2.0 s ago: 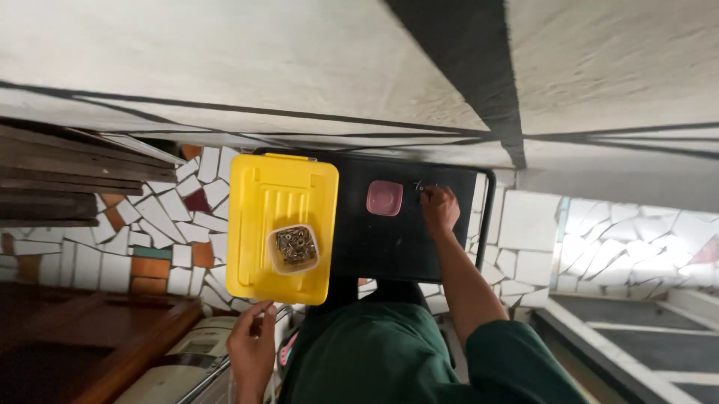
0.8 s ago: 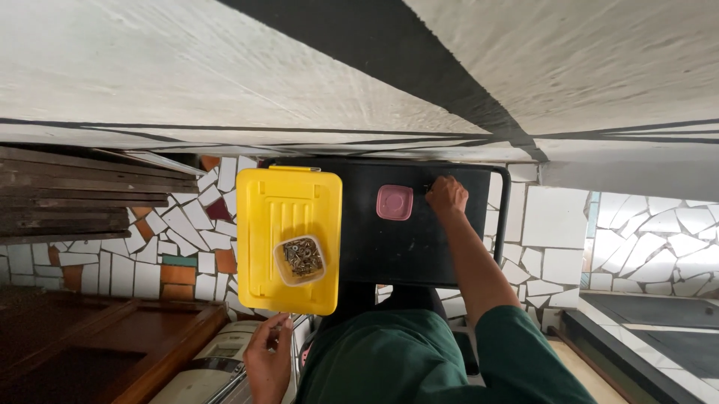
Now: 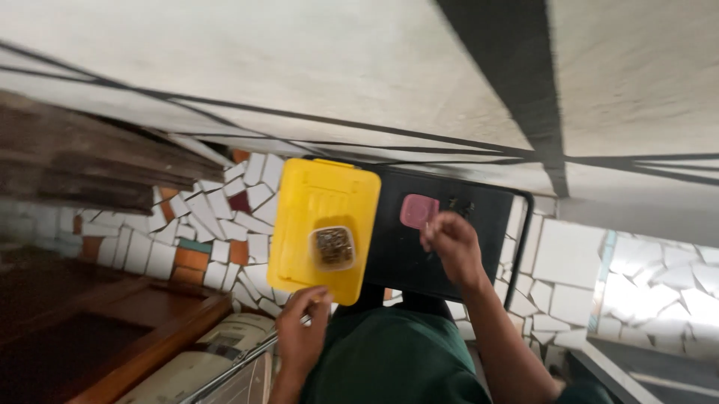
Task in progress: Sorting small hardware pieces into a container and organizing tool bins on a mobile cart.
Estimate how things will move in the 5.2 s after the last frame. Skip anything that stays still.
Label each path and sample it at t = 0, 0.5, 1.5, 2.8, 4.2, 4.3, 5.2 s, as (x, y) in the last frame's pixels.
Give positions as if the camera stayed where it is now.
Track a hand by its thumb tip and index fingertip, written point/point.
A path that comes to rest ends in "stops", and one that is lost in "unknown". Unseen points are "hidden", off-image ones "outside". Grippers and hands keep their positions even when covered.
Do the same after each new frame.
small dark screw: (427, 232) (308, 292) hidden hidden hidden hidden hidden
small dark screw: hidden hidden hidden (471, 213) (299, 280) (302, 269) hidden
left hand: (327, 298)/(327, 290) (305, 299)/(306, 291) (313, 294)/(313, 287) (322, 298)/(320, 289) (295, 283)/(297, 280) (298, 272)/(300, 269) (325, 301)/(325, 296)
right hand: (426, 231)/(432, 234) (339, 297)/(344, 284) (471, 224)/(476, 219) (471, 214)/(472, 212) (405, 279)/(410, 268) (422, 277)/(425, 267) (465, 233)/(469, 231)

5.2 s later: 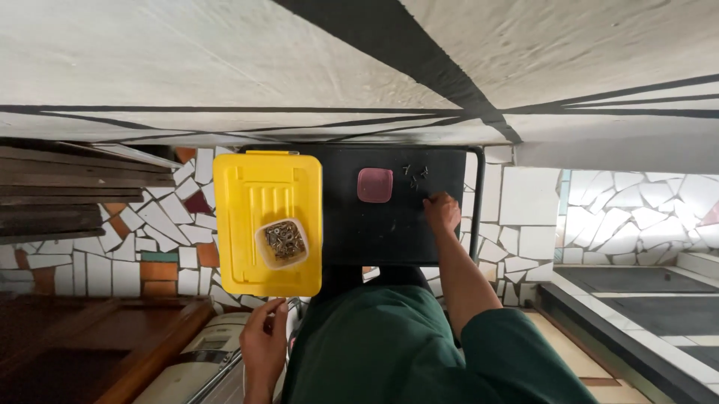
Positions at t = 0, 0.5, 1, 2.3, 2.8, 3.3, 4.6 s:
small dark screw: hidden (421, 195) (367, 272) hidden hidden hidden hidden
small dark screw: hidden hidden hidden hidden hidden (412, 185) (300, 337)
left hand: (284, 308)/(284, 300) (300, 306)/(301, 296) (339, 307)/(335, 289) (256, 278)/(256, 269) (304, 302)/(303, 292) (312, 307)/(310, 295) (293, 349)/(294, 339)
right hand: (425, 201)/(429, 199) (421, 196)/(421, 193) (372, 274)/(370, 269) (418, 234)/(418, 226) (432, 182)/(433, 180) (412, 188)/(414, 185) (314, 339)/(322, 320)

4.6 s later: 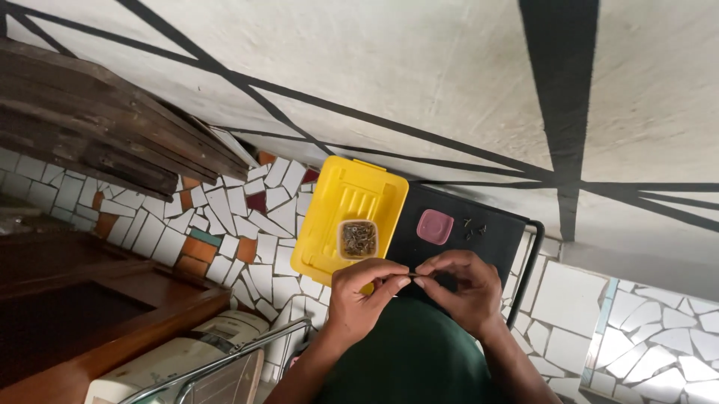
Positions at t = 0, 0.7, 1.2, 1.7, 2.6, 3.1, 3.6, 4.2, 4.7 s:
small dark screw: (411, 274) (344, 248) hidden hidden hidden hidden hidden hidden hidden
small dark screw: hidden hidden hidden (474, 231) (468, 231) (420, 272) (349, 261) hidden hidden
left hand: (406, 279)/(408, 272) (341, 250)/(343, 245) (356, 259)/(356, 249) (377, 284)/(378, 276) (413, 270)/(417, 264) (419, 275)/(420, 267) (348, 263)/(349, 261) (345, 253)/(344, 247) (366, 279)/(366, 273)
right hand: (418, 282)/(433, 266) (446, 264)/(451, 254) (476, 264)/(482, 265) (472, 234)/(478, 229) (470, 231)/(466, 232) (428, 278)/(422, 273) (393, 275)/(388, 266) (458, 259)/(460, 257) (475, 223)/(474, 218)

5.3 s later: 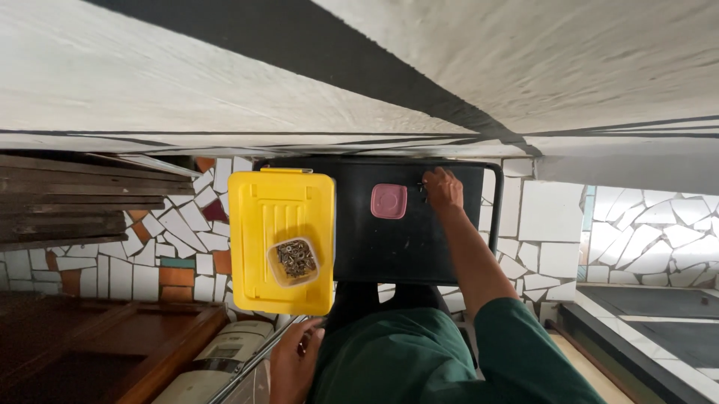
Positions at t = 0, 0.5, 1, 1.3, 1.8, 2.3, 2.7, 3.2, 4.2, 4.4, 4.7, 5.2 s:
small dark screw: (426, 180) (399, 211) (322, 348) (297, 333) hidden hidden hidden hidden hidden hidden hidden hidden
small dark screw: hidden hidden hidden hidden hidden hidden hidden (418, 174) (263, 349) (255, 324) (261, 295) hidden
left hand: (320, 332)/(321, 321) (334, 321)/(336, 307) (315, 358)/(319, 344) (291, 339)/(295, 333) (270, 291)/(270, 280) (340, 316)/(341, 304) (334, 317)/(334, 308) (337, 319)/(336, 309) (254, 358)/(258, 349) (249, 333)/(253, 323) (257, 301)/(265, 292) (311, 303)/(318, 293)
right hand: (428, 185)/(425, 182) (400, 217)/(403, 217) (334, 350)/(334, 329) (321, 344)/(319, 321) (421, 258)/(421, 249) (428, 189)/(425, 185) (424, 178)/(420, 180) (419, 176)/(414, 176) (269, 352)/(268, 324) (280, 320)/(275, 296) (355, 252)/(359, 240) (458, 225)/(458, 218)

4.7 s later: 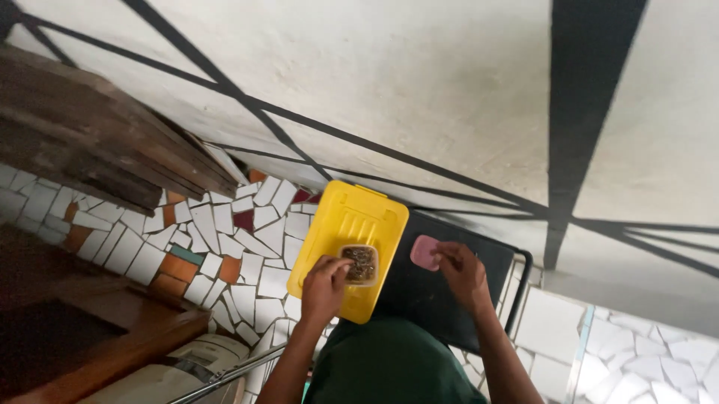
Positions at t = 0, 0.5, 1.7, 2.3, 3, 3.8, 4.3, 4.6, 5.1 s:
small dark screw: hidden hidden (464, 240) (413, 299) (353, 264) hidden hidden hidden hidden
small dark screw: hidden hidden hidden hidden hidden (468, 255) (465, 251) (441, 270) (394, 290)
left hand: (346, 267)/(352, 263) (386, 284)/(387, 282) (411, 298)/(411, 289) (410, 303)/(414, 295) (352, 268)/(352, 260) (388, 313)/(388, 305) (409, 306)/(409, 298) (423, 296)/(423, 284) (390, 295)/(393, 291)
right hand: (433, 255)/(436, 248) (488, 284)/(488, 280) (469, 246)/(463, 240) (414, 300)/(407, 304) (470, 285)/(471, 281) (467, 256)/(468, 259) (466, 253)/(462, 252) (442, 273)/(442, 271) (398, 296)/(397, 290)

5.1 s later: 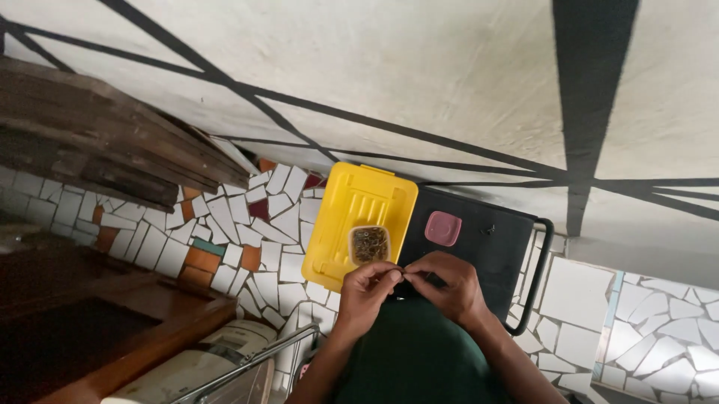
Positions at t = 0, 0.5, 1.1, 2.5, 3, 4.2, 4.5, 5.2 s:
small dark screw: (402, 270) (359, 245) hidden hidden hidden hidden hidden hidden
small dark screw: hidden hidden hidden (446, 259) (400, 276) hidden hidden hidden
small dark screw: hidden hidden hidden hidden hidden hidden (498, 223) (444, 257)
left hand: (399, 276)/(402, 272) (360, 252)/(357, 241) (385, 272)/(382, 262) (437, 271)/(438, 252) (395, 279)/(397, 274) (399, 289)/(399, 280) (396, 291)/(397, 280) (430, 276)/(428, 251)
right hand: (406, 277)/(405, 271) (463, 281)/(460, 272) (498, 250)/(499, 249) (449, 264)/(445, 268) (409, 278)/(402, 280) (499, 225)/(499, 223) (501, 225)/(498, 225) (446, 260)/(453, 253)

